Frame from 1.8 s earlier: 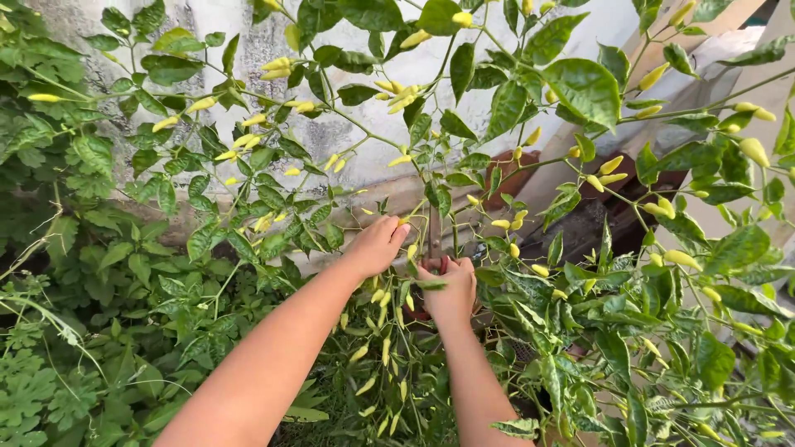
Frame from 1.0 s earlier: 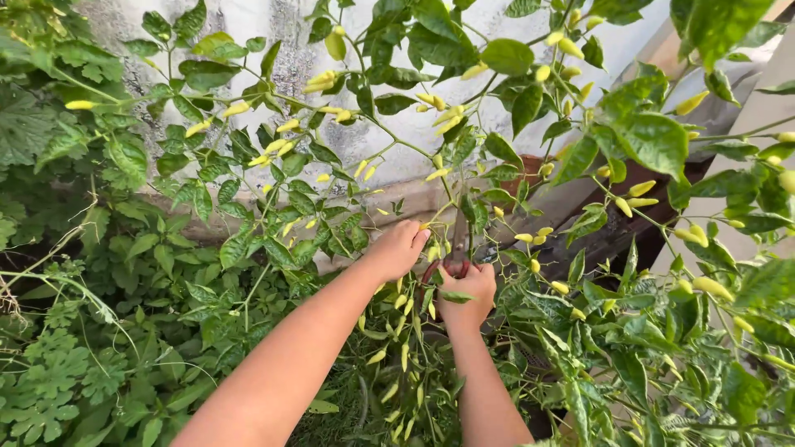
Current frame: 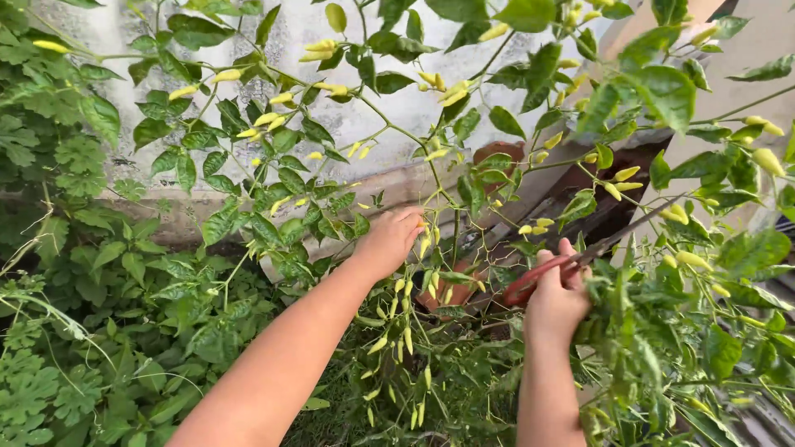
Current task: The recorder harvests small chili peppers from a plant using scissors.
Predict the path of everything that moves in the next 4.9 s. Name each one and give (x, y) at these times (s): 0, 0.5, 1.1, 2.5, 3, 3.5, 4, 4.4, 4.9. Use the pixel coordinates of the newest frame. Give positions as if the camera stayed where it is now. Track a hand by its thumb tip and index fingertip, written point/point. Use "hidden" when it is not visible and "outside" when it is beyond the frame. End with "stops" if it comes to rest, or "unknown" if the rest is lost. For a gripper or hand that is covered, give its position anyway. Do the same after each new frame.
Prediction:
red-handled scissors: (584, 257) (572, 245) (490, 299) (452, 284) (505, 290) (480, 361) (612, 280) (529, 249) (518, 251)
left hand: (421, 230)/(419, 224) (430, 240)/(435, 238) (427, 231)/(436, 236) (468, 268)/(452, 248) (470, 260)/(453, 246) (471, 254)/(451, 240) (466, 255)/(448, 243) stops
right hand: (547, 253)/(561, 239) (538, 244)/(559, 225) (478, 280)/(481, 261) (430, 302)/(443, 276) (470, 309)/(477, 286) (452, 396)/(498, 426) (598, 324)/(677, 317) (550, 277)/(580, 242) (556, 261)/(569, 249)

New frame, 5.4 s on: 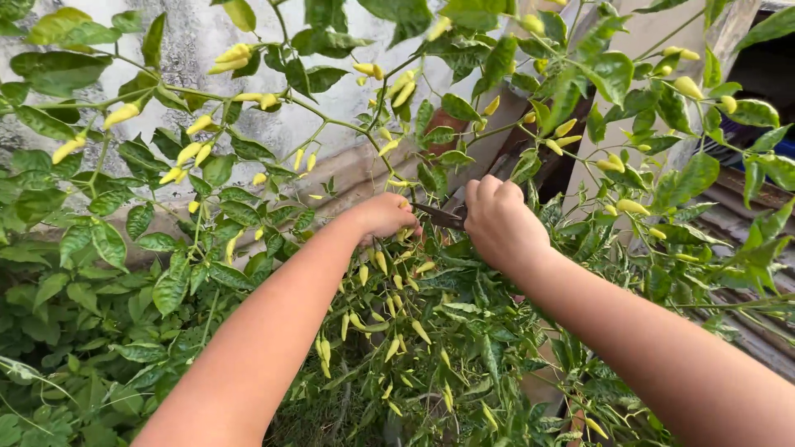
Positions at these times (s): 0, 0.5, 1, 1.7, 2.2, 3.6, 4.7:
red-handled scissors: (453, 222) (450, 224) (483, 215) (518, 209) (505, 198) (475, 188) (483, 181)
left hand: (417, 225)/(402, 223) (418, 225)/(401, 218) (408, 209)/(398, 211) (384, 196)/(373, 198) (382, 196)/(369, 198) (376, 176)/(362, 181) (399, 120)/(385, 130)
right hand: (488, 219)/(504, 212) (486, 230)/(500, 227) (484, 245)/(525, 221) (525, 241)/(562, 211) (512, 230)/(545, 199) (495, 192)/(504, 191) (507, 181)/(517, 186)

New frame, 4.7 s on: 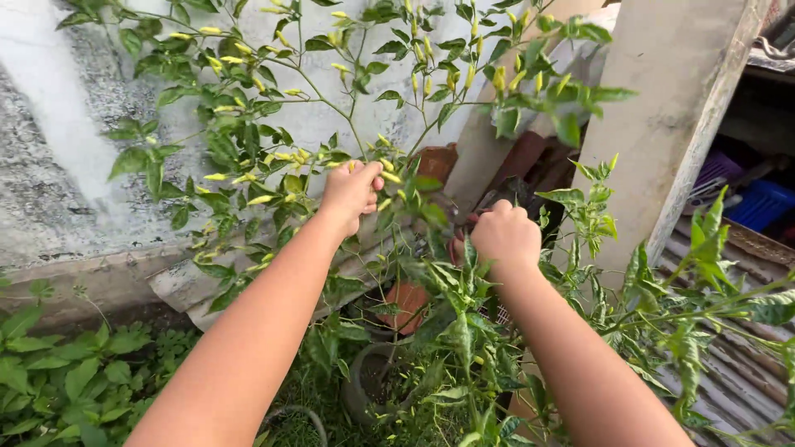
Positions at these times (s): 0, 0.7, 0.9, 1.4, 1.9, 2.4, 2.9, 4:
red-handled scissors: (462, 225) (389, 177) (315, 254) (246, 404) (236, 440) (229, 414) (233, 408) (202, 439)
handful of small yellow-green chili peppers: hidden (321, 284) (299, 346) outside outside outside outside outside
left hand: (379, 167)/(365, 176) (288, 247)/(302, 297) (271, 307)/(274, 360) outside outside outside outside/(202, 443) outside/(164, 431)
right hand: (485, 225)/(495, 230) (395, 225)/(432, 200) (315, 314)/(348, 311) outside/(204, 426) outside outside outside/(205, 445) outside

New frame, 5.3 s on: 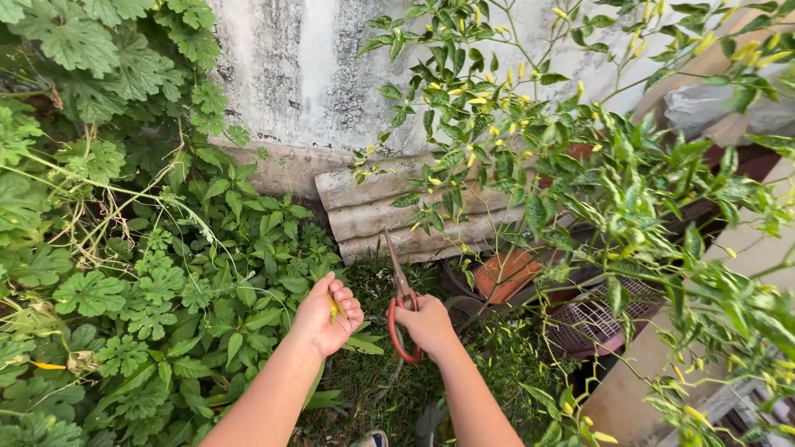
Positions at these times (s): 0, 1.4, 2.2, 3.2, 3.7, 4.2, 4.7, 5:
red-handled scissors: (402, 288) (395, 211) (384, 174) (407, 216) (418, 251) (420, 293) (416, 298) (421, 286)
handful of small yellow-green chili peppers: (333, 305) (351, 239) (343, 247) hidden hidden hidden hidden hidden
left hand: (332, 273)/(333, 292) (347, 220)/(361, 225) (339, 231)/(349, 232) (368, 233)/(375, 230) (382, 224)/(390, 225) (369, 250)/(377, 255) (369, 255)/(373, 250) (377, 249)/(377, 238)
right hand: (394, 311)/(403, 320) (386, 225)/(397, 227) (382, 188)/(395, 181) (395, 232)/(396, 211) (410, 256)/(409, 239) (411, 315)/(428, 322) (404, 307)/(421, 327) (406, 292)/(423, 312)

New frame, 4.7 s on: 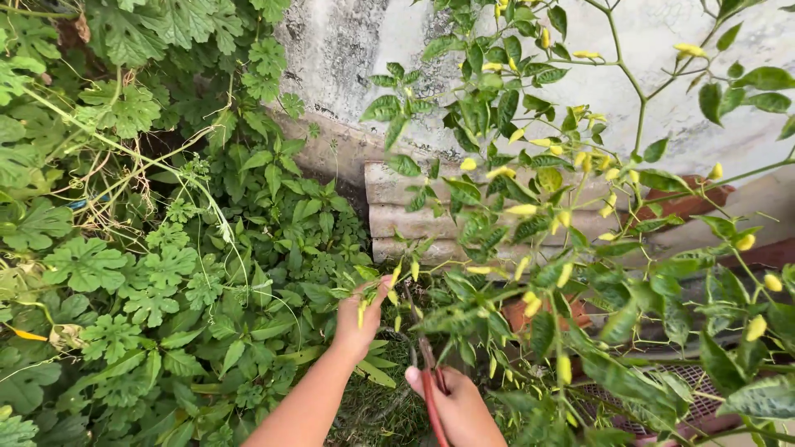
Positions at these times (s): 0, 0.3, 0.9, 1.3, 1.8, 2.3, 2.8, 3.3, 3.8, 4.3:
red-handled scissors: (429, 360) (439, 351) (447, 339) (449, 349) (433, 323) (438, 322) (444, 325) (438, 330) (444, 382) (422, 364)
handful of small yellow-green chili peppers: hidden hidden hidden hidden hidden hidden (327, 302) (385, 291) (379, 292) (375, 291)
left hand: (386, 288)/(392, 281) (397, 284)/(400, 268) (402, 283)/(403, 264) (395, 284)/(406, 277) (393, 293)/(407, 294) (396, 333)/(380, 290) (356, 296)/(355, 307) (406, 301)/(402, 305) (402, 302)/(397, 308) (396, 304)/(393, 304)
right hand: (411, 372)/(426, 396) (418, 357)/(433, 381) (421, 359)/(459, 369) (421, 370)/(433, 380) (408, 327)/(407, 301) (415, 327)/(411, 308) (424, 326)/(415, 310) (417, 337)/(411, 322) (417, 400)/(448, 419) (412, 376)/(414, 405)

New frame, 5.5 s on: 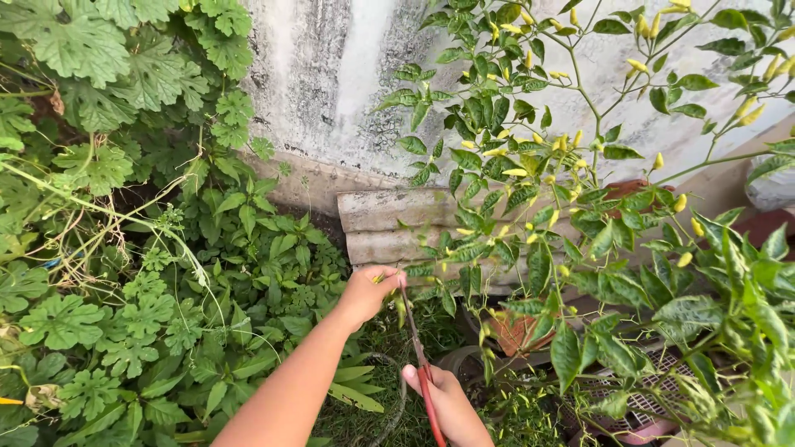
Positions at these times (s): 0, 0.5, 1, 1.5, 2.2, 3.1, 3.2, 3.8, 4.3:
red-handled scissors: (419, 350) (458, 354) (489, 355) (685, 142) (634, 186) (633, 166) (609, 167) (563, 205) (575, 222)
handful of small yellow-green chili peppers: (376, 279) (400, 282) (423, 274) hidden hidden hidden hidden hidden (471, 253)
left hand: (403, 279)/(402, 278) (397, 254)/(409, 261) (404, 233)/(422, 254) (538, 140)/(531, 174) (578, 178)/(559, 171) (507, 234)/(510, 231) (505, 245)/(506, 240) (523, 282)/(510, 270) (468, 209)/(484, 242)
right hand: (406, 368)/(410, 389) (447, 380)/(442, 388) (469, 385)/(479, 408) (651, 170)/(692, 219) (606, 198)/(601, 216) (616, 177)/(603, 181) (597, 184)/(582, 189) (553, 210)/(539, 216) (570, 225)/(554, 231)

